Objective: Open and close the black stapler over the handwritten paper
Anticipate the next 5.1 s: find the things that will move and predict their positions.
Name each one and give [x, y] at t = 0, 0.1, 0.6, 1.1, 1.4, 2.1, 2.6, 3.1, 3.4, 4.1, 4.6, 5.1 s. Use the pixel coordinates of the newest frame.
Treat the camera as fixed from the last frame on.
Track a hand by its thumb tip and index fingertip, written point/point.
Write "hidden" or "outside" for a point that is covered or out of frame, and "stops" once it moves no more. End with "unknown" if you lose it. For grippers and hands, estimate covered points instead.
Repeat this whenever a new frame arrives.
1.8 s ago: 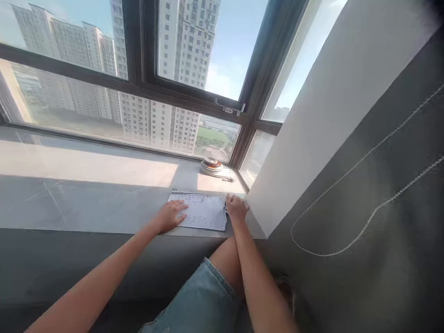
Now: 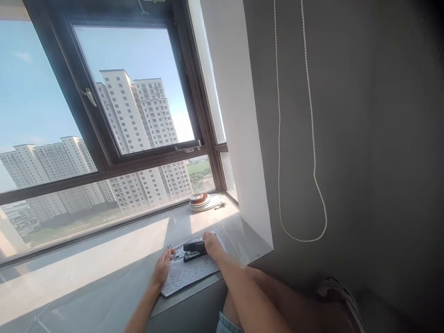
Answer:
black stapler: hidden [193, 249] [188, 242] [181, 252] [190, 247] [188, 252] stops
left hand: [172, 249]/[175, 251] [173, 249]/[176, 252] [162, 244]/[169, 243] [170, 252]/[172, 249] [168, 248]/[163, 247] [185, 242]/[181, 243] [161, 242]/[161, 242] [165, 256]/[171, 245] [165, 254]/[169, 249] [163, 255]/[163, 250] [155, 252]/[156, 253] [165, 247]/[170, 243]

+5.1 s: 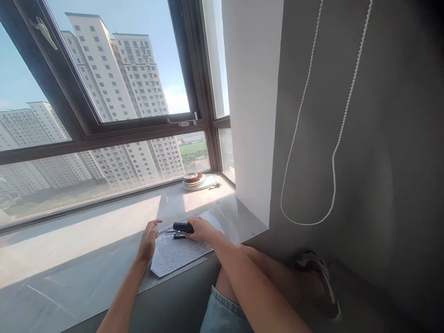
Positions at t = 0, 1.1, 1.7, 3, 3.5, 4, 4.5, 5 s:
left hand: [156, 226]/[161, 222] [174, 233]/[174, 231] [175, 233]/[174, 232] [174, 234]/[177, 230] [173, 236]/[177, 229] [172, 235]/[173, 228] [171, 234]/[173, 230] [173, 236]/[174, 232]
right hand: [186, 237]/[188, 230] [189, 237]/[189, 229] [189, 237]/[190, 229] [196, 233]/[194, 226] [196, 232]/[195, 226] [193, 232]/[192, 227] stops

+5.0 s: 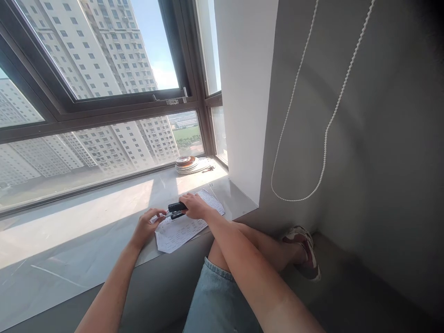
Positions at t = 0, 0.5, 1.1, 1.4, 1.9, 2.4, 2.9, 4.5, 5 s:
black stapler: [178, 209] [172, 217] [199, 204] [206, 199] [206, 199] [206, 199] [206, 199] [178, 208] [167, 207]
handwritten paper: [184, 225] [184, 225] [184, 225] [184, 225] [187, 202] [138, 232] [163, 222] [179, 221] [179, 221]
right hand: [183, 210]/[182, 207] [176, 219]/[173, 214] [198, 209]/[196, 202] [215, 186]/[212, 183] [203, 193]/[199, 188] [152, 211]/[149, 206] [175, 202]/[173, 193] [188, 195]/[188, 199] [177, 204]/[174, 203]

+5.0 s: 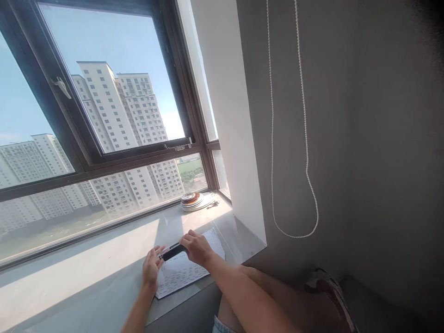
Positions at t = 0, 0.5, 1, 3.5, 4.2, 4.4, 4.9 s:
black stapler: [173, 251] [168, 254] [183, 249] [187, 250] [183, 250] stops
left hand: [155, 248]/[160, 246] [160, 250]/[161, 250] [156, 252]/[158, 252] [148, 259]/[154, 257] [155, 256]/[158, 253] [156, 256]/[158, 251] [158, 255]/[162, 254]
right hand: [184, 247]/[181, 246] [178, 251]/[176, 251] [188, 257]/[191, 249] [202, 225]/[198, 228] [187, 254]/[181, 245] stops

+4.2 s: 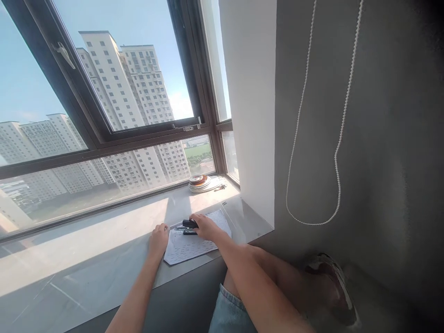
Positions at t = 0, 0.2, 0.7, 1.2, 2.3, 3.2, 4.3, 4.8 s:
left hand: [164, 230]/[167, 228] [165, 230]/[167, 226] [167, 230]/[171, 229] [166, 231]/[170, 227] [159, 225]/[163, 227] [167, 226]/[173, 219] [181, 233]/[181, 230] [180, 233]/[182, 231]

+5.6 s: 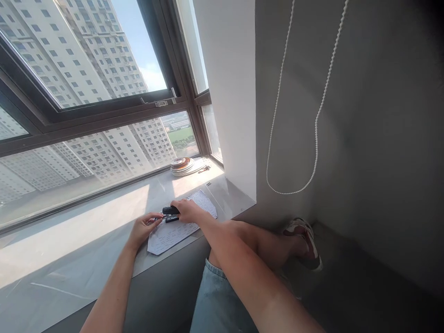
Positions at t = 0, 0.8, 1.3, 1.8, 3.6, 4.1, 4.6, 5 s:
black stapler: [172, 213] [172, 214] [171, 213] [166, 221] [107, 240] stops
handwritten paper: [178, 228] [178, 228] [178, 228] [178, 228] [203, 210] [142, 250] [154, 244] [181, 228]
left hand: [163, 218]/[163, 217] [159, 218]/[157, 213] [161, 219]/[158, 213] [163, 222]/[161, 218] [98, 255]/[97, 252] unknown
right hand: [179, 215]/[173, 209] [179, 216]/[172, 209] [177, 215]/[170, 208] [172, 220]/[163, 217] [205, 191]/[202, 186] [150, 219]/[151, 210] [163, 216]/[163, 205] [188, 205]/[188, 196]

